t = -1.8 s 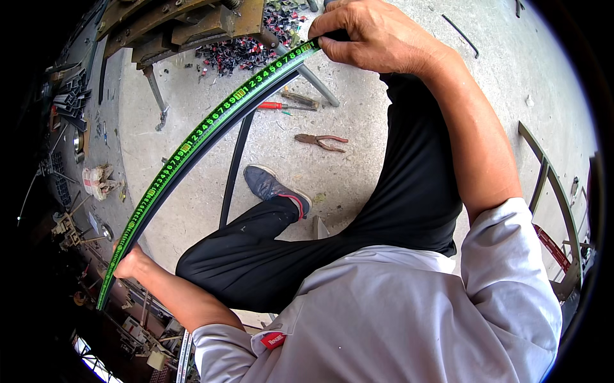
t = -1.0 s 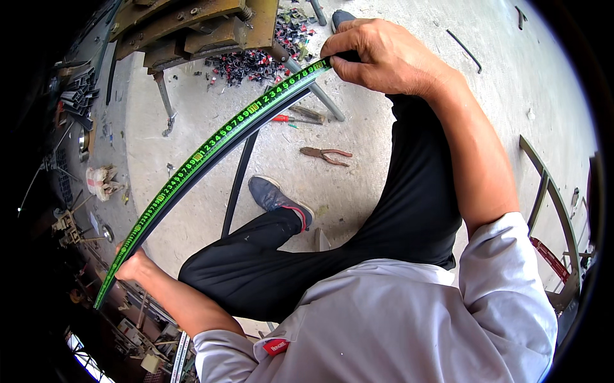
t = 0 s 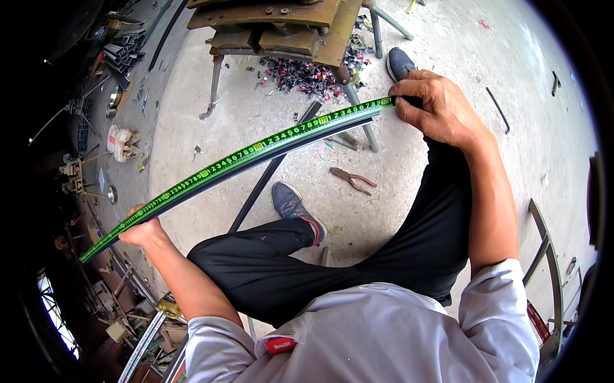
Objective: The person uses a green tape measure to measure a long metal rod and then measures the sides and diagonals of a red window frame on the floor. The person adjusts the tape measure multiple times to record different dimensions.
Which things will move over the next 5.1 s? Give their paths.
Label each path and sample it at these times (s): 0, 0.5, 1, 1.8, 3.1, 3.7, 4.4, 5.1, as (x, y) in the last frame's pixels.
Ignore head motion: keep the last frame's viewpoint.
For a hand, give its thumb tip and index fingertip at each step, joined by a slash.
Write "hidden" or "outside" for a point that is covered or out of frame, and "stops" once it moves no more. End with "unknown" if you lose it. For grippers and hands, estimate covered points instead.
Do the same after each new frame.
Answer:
green tape measure with black case: (245, 153) (242, 155) (240, 157) (258, 146) (254, 145) (254, 144) (254, 144) (181, 192)
long black metal strip with red film: (230, 172) (233, 173) (233, 173) (241, 165) (235, 163) (235, 162) (235, 161) (186, 189)
right hand: (405, 106)/(400, 96) (406, 105)/(400, 95) (405, 104)/(398, 96) (405, 104)/(398, 96) (401, 104)/(391, 92) (400, 104)/(391, 92) (401, 101)/(394, 91) (428, 134)/(421, 126)

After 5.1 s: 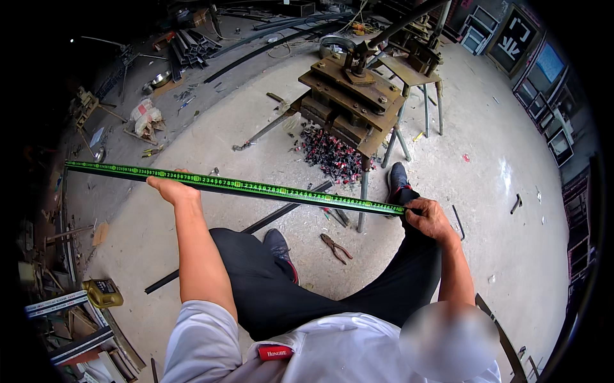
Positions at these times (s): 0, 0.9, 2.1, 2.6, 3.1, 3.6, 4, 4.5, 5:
green tape measure with black case: (245, 186) (324, 187) (405, 159) (507, 150) (544, 142) (530, 103) (534, 105) (535, 89) (529, 73)
long black metal strip with red film: (225, 191) (252, 184) (230, 186) (289, 178) (374, 145) (454, 160) (496, 165) (511, 148) (505, 97)
left hand: (149, 180)/(169, 171) (175, 142)/(183, 143) (150, 110)/(164, 123) (190, 30)/(194, 60) (343, 18)/(341, 50) (408, 54)/(403, 82) (496, 116)/(482, 134) (520, 134)/(512, 138) (501, 78)/(501, 85)
right hand: (411, 214)/(407, 211) (426, 225)/(423, 221) (449, 231)/(444, 233) (508, 210)/(504, 211) (541, 190)/(536, 189) (548, 149)/(543, 150) (547, 121)/(544, 124) (548, 92)/(546, 93) (551, 83)/(550, 84)

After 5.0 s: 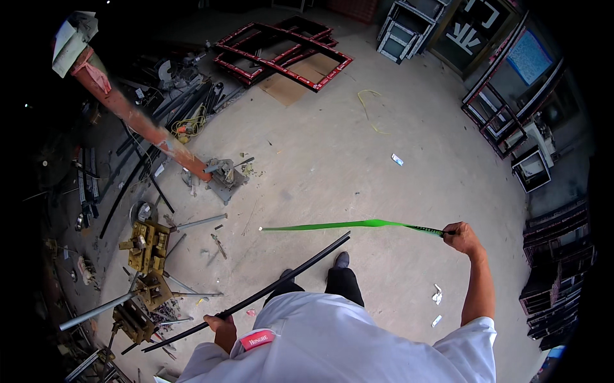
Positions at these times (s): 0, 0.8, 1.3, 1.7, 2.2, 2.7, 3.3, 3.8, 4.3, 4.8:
green tape measure with black case: (369, 223) (466, 110) (452, 124) (397, 108) (371, 107) (348, 103) (333, 115) (345, 122) (351, 125) (351, 124)
long black metal strip with red film: (254, 298) (333, 154) (328, 72) (295, 33) (285, 30) (278, 50) (270, 79) (269, 68) stops
left hand: (203, 314)/(215, 313) (303, 157)/(314, 158) (319, 65)/(325, 70) (292, 25)/(295, 30) (271, 18)/(274, 22) (262, 32)/(266, 37) (261, 59)/(262, 61) (264, 59)/(258, 61) stops
right hand: (449, 237)/(446, 237) (520, 106)/(520, 108) (493, 167)/(494, 168) (416, 148)/(417, 149) (362, 117)/(360, 119) (324, 107)/(322, 109) (337, 113)/(336, 114) (350, 119)/(349, 119) (355, 121)/(354, 121) (356, 120)/(355, 120)

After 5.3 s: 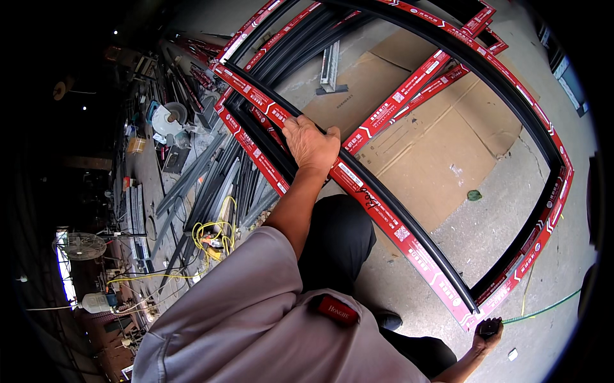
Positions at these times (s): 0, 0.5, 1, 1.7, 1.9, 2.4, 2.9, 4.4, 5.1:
long black metal strip with red film: (350, 159) (347, 158) (347, 158) (349, 161) (344, 158) (367, 206) (370, 207) (380, 207) (376, 205)
left hand: (329, 129)/(306, 121) (321, 126)/(296, 117) (325, 126)/(300, 117) (329, 129)/(327, 131) (327, 129)/(323, 132) (322, 140)/(315, 133) (321, 137)/(313, 131) (331, 136)/(324, 134) (323, 131)/(320, 132)

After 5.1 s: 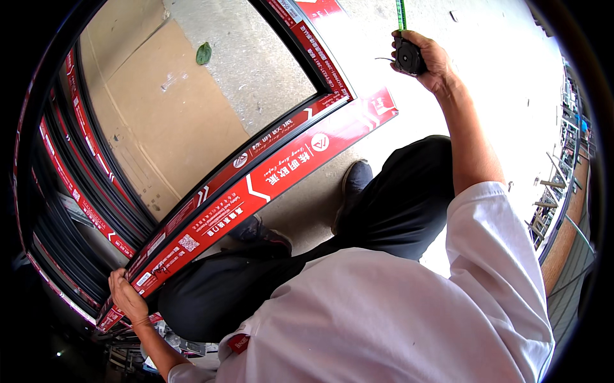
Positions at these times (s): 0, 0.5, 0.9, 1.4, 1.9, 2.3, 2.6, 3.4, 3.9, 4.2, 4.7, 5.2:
green tape measure with black case: (409, 55) (409, 55) (409, 54) (407, 53) (407, 54) (407, 53) (407, 53) (403, 51) (413, 47) (416, 44) (421, 54) (411, 55)
long black metal strip with red film: (200, 198) (197, 204) (194, 209) (193, 210) (193, 211) (192, 211) (192, 212) (199, 213) (150, 253) (145, 250) (148, 242) (204, 202)
right hand: (403, 31)/(392, 36) (404, 31)/(393, 36) (403, 31)/(391, 35) (400, 30)/(389, 34) (401, 30)/(390, 34) (399, 30)/(389, 35) (398, 30)/(388, 35) (404, 30)/(394, 35) (411, 31)/(399, 33) (413, 27)/(403, 28) (410, 34)/(398, 35) (405, 33)/(395, 37)

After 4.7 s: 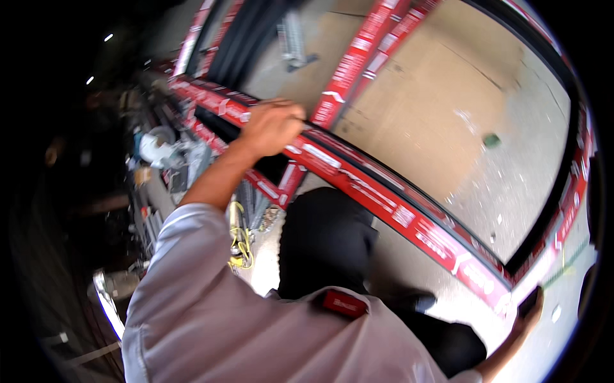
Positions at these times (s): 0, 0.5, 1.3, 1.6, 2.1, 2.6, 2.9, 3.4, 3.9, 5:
long black metal strip with red film: (336, 144) (374, 183) (362, 167) stops
left hand: (294, 123)/(291, 121) (276, 115)/(278, 117) (270, 113)/(272, 115) stops

